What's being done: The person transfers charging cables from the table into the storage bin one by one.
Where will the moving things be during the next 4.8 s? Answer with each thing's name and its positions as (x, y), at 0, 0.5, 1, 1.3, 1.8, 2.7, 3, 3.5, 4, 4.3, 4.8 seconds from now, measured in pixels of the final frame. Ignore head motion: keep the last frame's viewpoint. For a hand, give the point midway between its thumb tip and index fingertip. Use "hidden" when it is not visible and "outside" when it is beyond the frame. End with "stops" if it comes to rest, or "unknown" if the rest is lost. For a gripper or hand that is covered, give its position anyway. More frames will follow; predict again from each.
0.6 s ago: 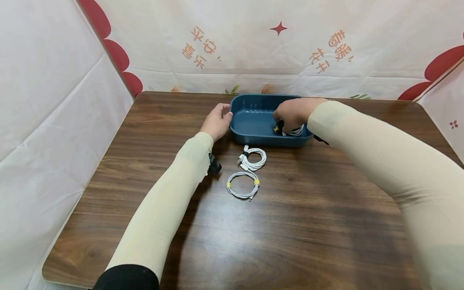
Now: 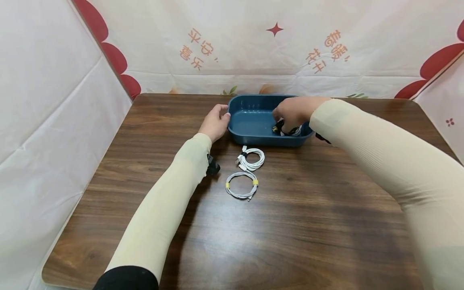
left hand: (236, 110) (237, 109) (236, 110) (237, 110) (236, 110) (236, 109) (236, 110) (235, 100) (266, 146) (265, 161) (262, 189)
right hand: (286, 125) (311, 96) (335, 110) (322, 117) (319, 120) stops

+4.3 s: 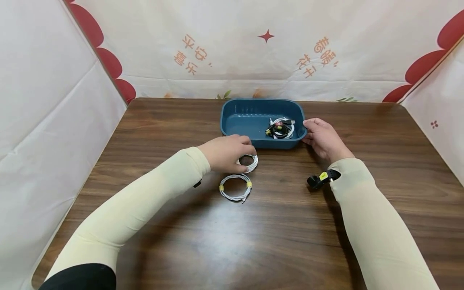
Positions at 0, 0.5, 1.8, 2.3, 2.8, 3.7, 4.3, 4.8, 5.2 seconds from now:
coiled gray cable with yellow ties: (236, 187) (236, 187) (241, 192) (241, 192) (245, 187) (244, 146) (245, 131) (236, 121) (236, 115)
left hand: (258, 162) (255, 190) (252, 203) (251, 201) (256, 196) (261, 154) (261, 136) (257, 121) (258, 114)

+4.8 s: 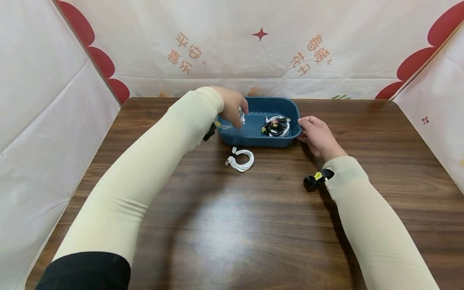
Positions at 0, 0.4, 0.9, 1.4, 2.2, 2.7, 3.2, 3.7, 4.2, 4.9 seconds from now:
coiled gray cable with yellow ties: (231, 119) (231, 114) (239, 119) (240, 124) stops
left hand: (252, 120) (253, 112) (264, 115) (260, 119) (261, 122) (271, 126) (270, 158) (263, 169) (259, 168) (257, 169)

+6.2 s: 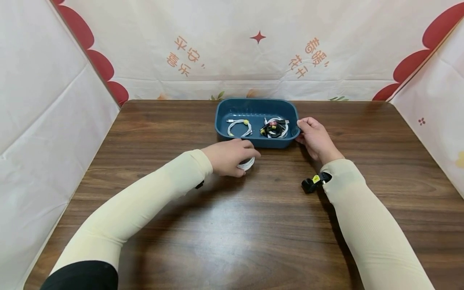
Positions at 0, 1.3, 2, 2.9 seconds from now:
coiled white cable with black tie: (244, 161) (247, 120) (242, 122) (240, 129)
left hand: (259, 164) (263, 123) (262, 122) (256, 126)

